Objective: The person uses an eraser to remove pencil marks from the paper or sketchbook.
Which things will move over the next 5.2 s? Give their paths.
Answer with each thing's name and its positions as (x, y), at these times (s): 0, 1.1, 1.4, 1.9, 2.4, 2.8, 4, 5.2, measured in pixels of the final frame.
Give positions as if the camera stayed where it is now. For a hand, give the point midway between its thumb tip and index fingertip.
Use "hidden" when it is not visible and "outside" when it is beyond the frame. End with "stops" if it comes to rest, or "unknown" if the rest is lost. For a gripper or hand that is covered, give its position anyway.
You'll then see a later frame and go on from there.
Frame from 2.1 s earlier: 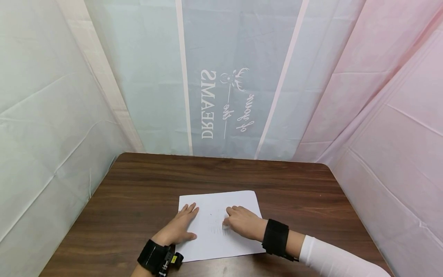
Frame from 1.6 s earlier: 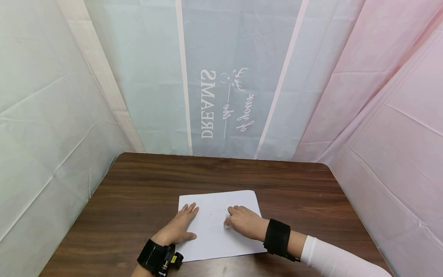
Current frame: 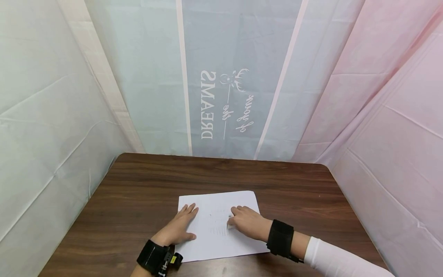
small white eraser: (230, 226) (232, 226) (233, 226) (234, 226) (235, 225) (236, 226) (236, 224) (208, 233)
right hand: (235, 228) (238, 228) (238, 228) (239, 227) (241, 227) (242, 227) (241, 228) (212, 236)

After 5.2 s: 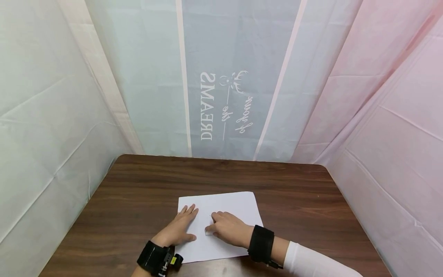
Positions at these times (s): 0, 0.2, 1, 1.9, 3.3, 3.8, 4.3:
small white eraser: (208, 233) (208, 233) (211, 234) (214, 234) (219, 234) stops
right hand: (212, 236) (212, 237) (215, 236) (218, 236) (224, 235) stops

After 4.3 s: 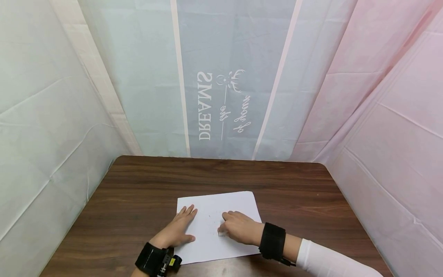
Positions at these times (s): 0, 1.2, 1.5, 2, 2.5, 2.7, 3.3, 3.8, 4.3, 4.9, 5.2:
small white eraser: (221, 234) (224, 233) (224, 233) (225, 233) (226, 233) (227, 233) (228, 233) (229, 233) stops
right hand: (225, 236) (228, 236) (229, 236) (230, 235) (231, 235) (232, 235) (233, 235) (234, 235) (235, 236) stops

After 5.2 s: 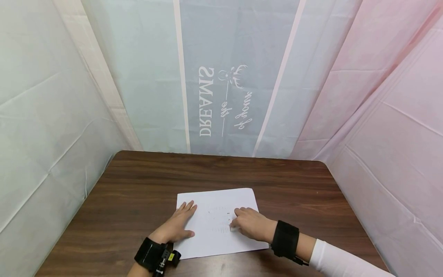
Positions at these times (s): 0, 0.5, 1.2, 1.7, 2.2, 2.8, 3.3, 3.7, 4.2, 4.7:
small white eraser: (233, 229) (234, 229) (235, 229) (234, 228) (224, 223) (217, 217) (208, 217) stops
white sheet of paper: (218, 222) (218, 222) (218, 222) (218, 222) (218, 220) (217, 211) stops
right hand: (238, 233) (239, 233) (240, 233) (239, 232) (229, 225) (221, 220) (212, 220) stops

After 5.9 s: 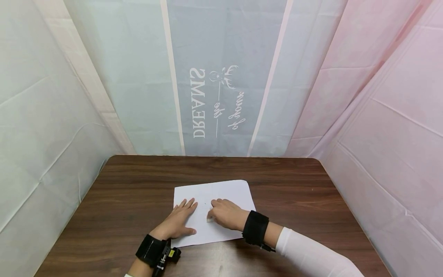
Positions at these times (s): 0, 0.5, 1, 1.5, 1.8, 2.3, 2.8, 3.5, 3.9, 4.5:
small white eraser: (210, 220) (210, 220) (211, 220) (212, 220) (213, 219) (214, 219) (216, 219) (218, 219) stops
right hand: (214, 221) (214, 221) (215, 221) (217, 221) (218, 221) (219, 222) (221, 221) (223, 221) (225, 221) (227, 220)

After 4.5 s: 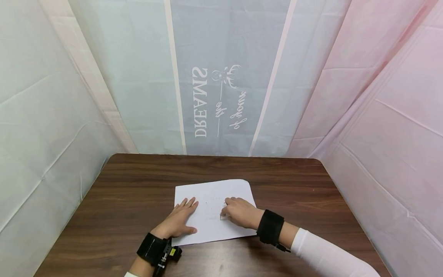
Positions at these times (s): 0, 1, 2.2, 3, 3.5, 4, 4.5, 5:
small white eraser: (223, 218) (226, 217) (230, 216) (232, 216) (230, 212) (218, 204) (209, 201) (207, 203)
right hand: (228, 220) (231, 219) (236, 220) (238, 219) (232, 213) (221, 206) (212, 202) (210, 203)

